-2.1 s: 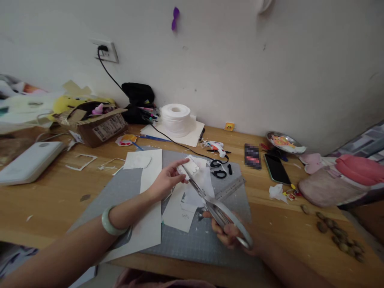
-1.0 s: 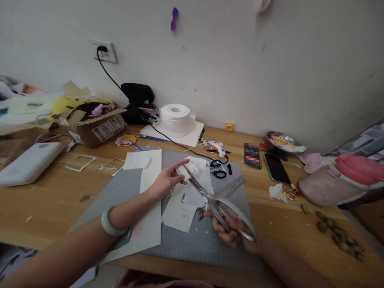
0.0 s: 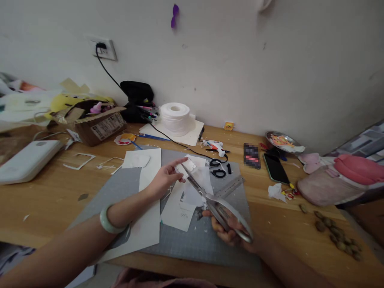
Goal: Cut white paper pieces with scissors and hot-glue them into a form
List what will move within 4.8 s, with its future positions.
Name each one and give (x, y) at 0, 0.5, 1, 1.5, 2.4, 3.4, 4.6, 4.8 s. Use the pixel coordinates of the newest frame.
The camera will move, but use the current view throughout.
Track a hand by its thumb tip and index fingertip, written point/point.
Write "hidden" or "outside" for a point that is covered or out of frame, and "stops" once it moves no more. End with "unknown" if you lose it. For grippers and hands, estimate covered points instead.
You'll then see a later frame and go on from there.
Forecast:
right hand: (230, 223)/(206, 217) (232, 224)/(207, 218) (218, 230)/(202, 217) (219, 236)/(203, 217) (233, 216)/(210, 218) (221, 231)/(204, 213) stops

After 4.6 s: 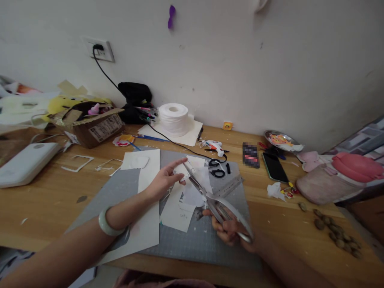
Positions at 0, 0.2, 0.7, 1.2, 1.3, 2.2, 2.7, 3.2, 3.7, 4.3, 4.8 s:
right hand: (223, 227)/(205, 216) (221, 229)/(204, 214) (232, 218)/(209, 218) (231, 217)/(208, 218) (229, 218)/(208, 218) (222, 227)/(206, 214) (222, 225)/(206, 214) (233, 215)/(209, 218) (230, 219)/(209, 218) (225, 223)/(206, 217) (220, 228)/(205, 213)

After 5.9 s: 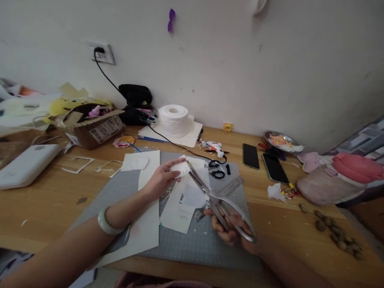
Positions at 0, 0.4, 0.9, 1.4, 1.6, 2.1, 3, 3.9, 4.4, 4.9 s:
right hand: (232, 217)/(209, 216) (232, 212)/(210, 218) (226, 219)/(205, 213) (220, 226)/(205, 216) (220, 227)/(204, 214) (218, 229)/(204, 214) (223, 223)/(207, 216) (220, 227)/(206, 215) (231, 213)/(208, 215) (227, 215)/(209, 218)

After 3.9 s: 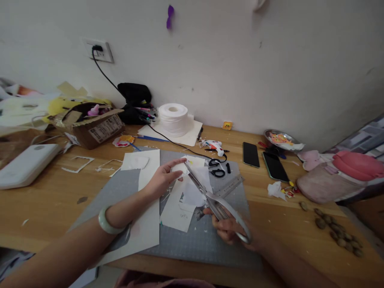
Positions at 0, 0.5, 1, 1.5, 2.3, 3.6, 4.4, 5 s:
right hand: (220, 225)/(206, 214) (231, 212)/(209, 213) (227, 213)/(210, 216) (221, 220)/(207, 216) (229, 207)/(212, 217) (226, 203)/(211, 212) (225, 201)/(211, 211) (225, 199)/(209, 208)

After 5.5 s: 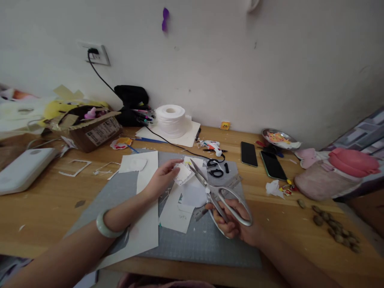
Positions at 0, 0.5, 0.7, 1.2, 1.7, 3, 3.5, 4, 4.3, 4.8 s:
small white paper form: (184, 172) (186, 176) (186, 176) (186, 176) (186, 178) (186, 184) (181, 169) (176, 164) (173, 162) (178, 165)
left hand: (182, 168)/(184, 162) (186, 179)/(186, 166) (186, 179)/(186, 166) (186, 179)/(184, 167) (186, 176)/(185, 168) (185, 181)/(189, 179) (180, 170)/(181, 166) (180, 168)/(180, 158) (176, 164)/(175, 155) (180, 169)/(181, 158)
right hand: (223, 199)/(210, 210) (224, 199)/(210, 210) (224, 199)/(210, 210) (224, 198)/(211, 209) (225, 199)/(211, 209) (224, 198)/(212, 209) (224, 206)/(210, 210) (223, 213)/(207, 215) (225, 215)/(205, 213) (222, 218)/(204, 213)

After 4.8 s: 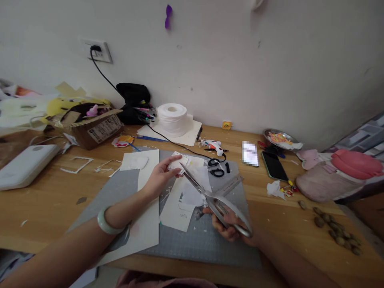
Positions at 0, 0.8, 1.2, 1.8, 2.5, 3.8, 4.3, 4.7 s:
right hand: (222, 217)/(204, 212) (222, 232)/(203, 212) (222, 231)/(203, 212) (232, 214)/(207, 213) (222, 232)/(203, 212) (222, 229)/(204, 213) (232, 217)/(207, 214) (231, 216)/(208, 216)

